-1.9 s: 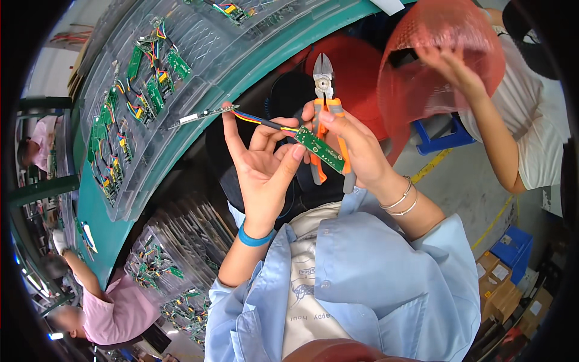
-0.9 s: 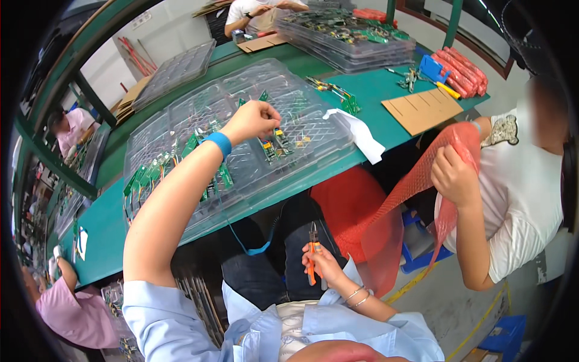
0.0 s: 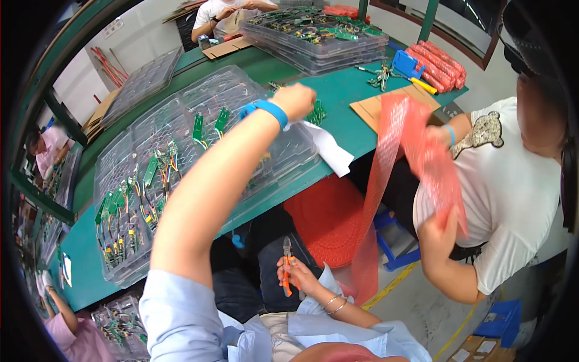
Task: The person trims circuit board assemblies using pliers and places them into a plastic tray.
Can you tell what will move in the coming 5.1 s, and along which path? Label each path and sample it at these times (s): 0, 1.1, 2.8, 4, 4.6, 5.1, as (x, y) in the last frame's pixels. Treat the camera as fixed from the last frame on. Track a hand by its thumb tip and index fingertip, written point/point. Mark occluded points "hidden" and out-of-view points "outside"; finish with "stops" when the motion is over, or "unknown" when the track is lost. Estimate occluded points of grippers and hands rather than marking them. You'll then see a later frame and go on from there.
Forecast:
orange-handled cutting pliers: (288, 262) (286, 261) (201, 313) (250, 290) stops
wired green circuit board assembly: (314, 110) hidden (182, 333) (203, 296) (208, 295) (207, 293)
left hand: (314, 100)/(311, 94) (309, 119)/(306, 114) (186, 340)/(175, 321) (213, 304)/(206, 289) (217, 307)/(209, 283) (216, 303)/(208, 285)
right hand: (286, 267)/(279, 264) (283, 266)/(277, 264) (197, 319)/(194, 301) (249, 301)/(244, 283) (245, 302)/(246, 286) (250, 302)/(247, 284)

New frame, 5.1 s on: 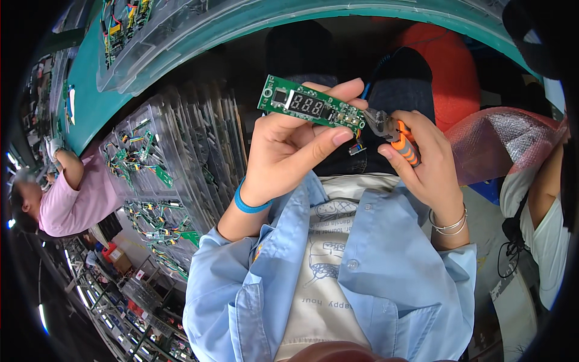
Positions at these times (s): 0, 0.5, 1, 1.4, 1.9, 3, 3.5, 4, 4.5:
orange-handled cutting pliers: (396, 134) (397, 135) (395, 135) (397, 133) (403, 136) (406, 132) (406, 133) (419, 127) (464, 137)
wired green circuit board assembly: (339, 115) (339, 115) (338, 117) (341, 114) (345, 101) (350, 107) (352, 110) (359, 100) (400, 51)
left hand: (347, 141)/(355, 102) (348, 139)/(354, 102) (346, 143)/(350, 105) (346, 141)/(350, 103) (347, 121)/(348, 77) (359, 130)/(355, 76) (363, 134)/(360, 83) (359, 121)/(357, 64) outside
right hand: (385, 151)/(394, 121) (383, 149)/(395, 120) (383, 149)/(397, 122) (389, 146)/(402, 122) (387, 157)/(388, 134) (389, 152)/(409, 122) (395, 151)/(411, 122) (403, 144)/(413, 121) (442, 166)/(431, 126)

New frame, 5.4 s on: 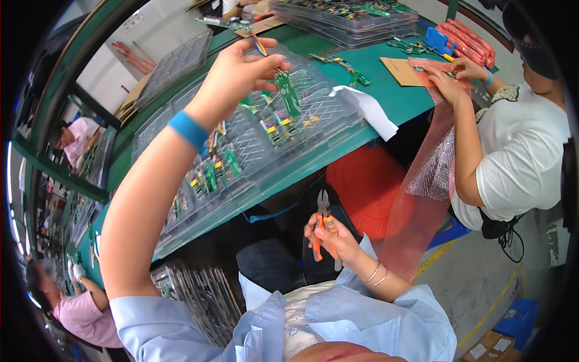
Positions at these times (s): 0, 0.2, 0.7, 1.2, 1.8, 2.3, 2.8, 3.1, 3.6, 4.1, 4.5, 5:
orange-handled cutting pliers: (325, 224) (335, 223) (378, 70) (390, 62) (406, 52) (330, 227) (305, 242) (307, 230) (298, 232) (275, 234) stops
wired green circuit board assembly: (262, 52) (278, 85) (295, 109) stops
wired green circuit board assembly: (344, 68) (344, 68) (344, 68) (357, 60) (381, 47) (330, 264) (310, 271) (273, 252) (241, 229) (236, 231) (239, 229) (240, 228)
left hand: (281, 57)/(276, 47) (290, 86)/(281, 82) (284, 101)/(271, 86) (214, 324)/(206, 287) (287, 274)/(272, 257) (307, 263)/(317, 245) (294, 273)/(297, 258) (279, 263)/(279, 245) (246, 237)/(244, 217) (228, 231)/(239, 210) (229, 233)/(239, 211) (233, 235)/(243, 213)
right hand: (318, 231)/(310, 222) (328, 232)/(324, 224) (377, 84)/(377, 79) (351, 77)/(358, 74) (393, 53)/(392, 43) (323, 253)/(316, 235) (301, 261)/(296, 251) (311, 230)/(296, 236) (300, 247)/(291, 227) (280, 251)/(271, 224) stops

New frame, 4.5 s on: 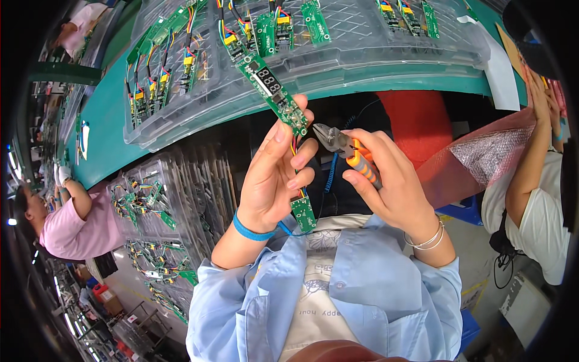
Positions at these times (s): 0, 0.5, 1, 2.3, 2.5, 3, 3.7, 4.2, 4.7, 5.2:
orange-handled cutting pliers: (352, 152) (349, 149) (350, 153) (353, 173) (353, 164) (398, 152) (529, 48) (464, 12) (506, 36) (532, 118)
wired green circuit board assembly: (293, 127) (296, 125) (296, 131) (294, 127) (296, 129) (349, 96) (433, 4) outside outside outside
wired green circuit board assembly: outside outside outside outside outside outside outside outside (484, 12) hidden
left hand: (279, 131)/(300, 98) (287, 136)/(304, 103) (287, 143)/(300, 105) (269, 112)/(280, 79) (268, 103)/(279, 71) outside outside (427, 9)/outside (425, 22)/(420, 5) (478, 55)/(483, 38)
right hand: (346, 178)/(349, 139) (342, 173)/(348, 136) (343, 172)/(352, 135) (335, 208)/(329, 171) (335, 200)/(330, 166) (378, 179)/(374, 139) (517, 63)/(520, 50) (464, 23)/(472, 20) (502, 44)/(505, 39) (531, 119)/(522, 94)

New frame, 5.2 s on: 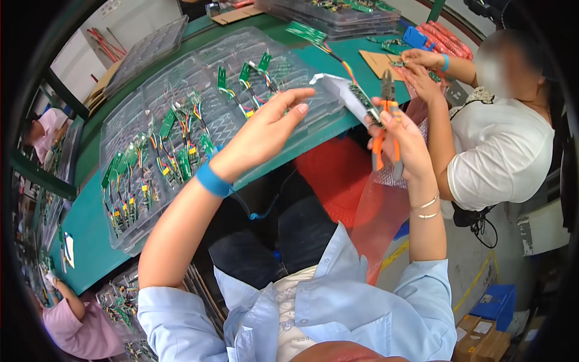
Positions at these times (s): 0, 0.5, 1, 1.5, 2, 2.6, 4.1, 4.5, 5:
orange-handled cutting pliers: (388, 113) (277, 232) (305, 230) (312, 222) (253, 234) (257, 234) (259, 233) (261, 233) (259, 242)
wired green circuit board assembly: (344, 65) (226, 200) (234, 246) (272, 266) (210, 228) (220, 230) (219, 229) (217, 228) (214, 226)
left hand: (306, 112)/(313, 94) (221, 218)/(236, 188) (244, 267)/(243, 252) (293, 264)/(305, 268) (188, 225)/(206, 202) (193, 230)/(208, 205) (197, 234)/(207, 205) unknown
right hand: (384, 115)/(373, 102) (275, 224)/(252, 227) (309, 258)/(294, 239) (321, 245)/(303, 222) (259, 249)/(247, 224) (259, 249)/(252, 222) (261, 250)/(256, 224) (262, 250)/(256, 225) (257, 265)/(248, 234)

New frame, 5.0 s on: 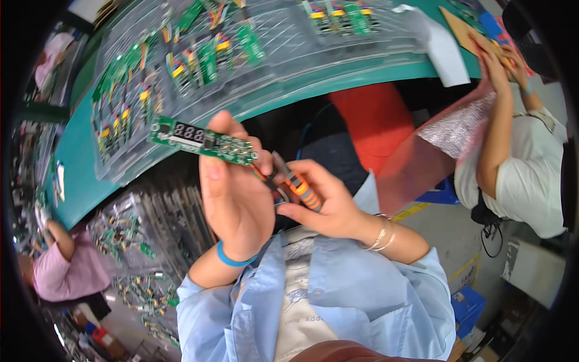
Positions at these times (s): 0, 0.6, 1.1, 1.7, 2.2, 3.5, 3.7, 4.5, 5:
orange-handled cutting pliers: (295, 183) (410, 65) (400, 67) outside (386, 4) outside hidden hidden hidden
wired green circuit board assembly: (235, 152) (376, 51) (364, 48) (399, 4) (375, 2) hidden hidden hidden hidden
left hand: (208, 162)/(222, 110) (230, 160)/(246, 128) (241, 187)/(257, 165) outside/(170, 329) (140, 307)/(109, 286) (173, 281)/(163, 284) (171, 282)/(164, 283) (171, 313)/(179, 318) (157, 294)/(180, 304)
right hand: (285, 213)/(283, 170) (385, 77)/(380, 44) (376, 95)/(378, 49) (403, 6)/outside (391, 16)/outside outside outside unknown

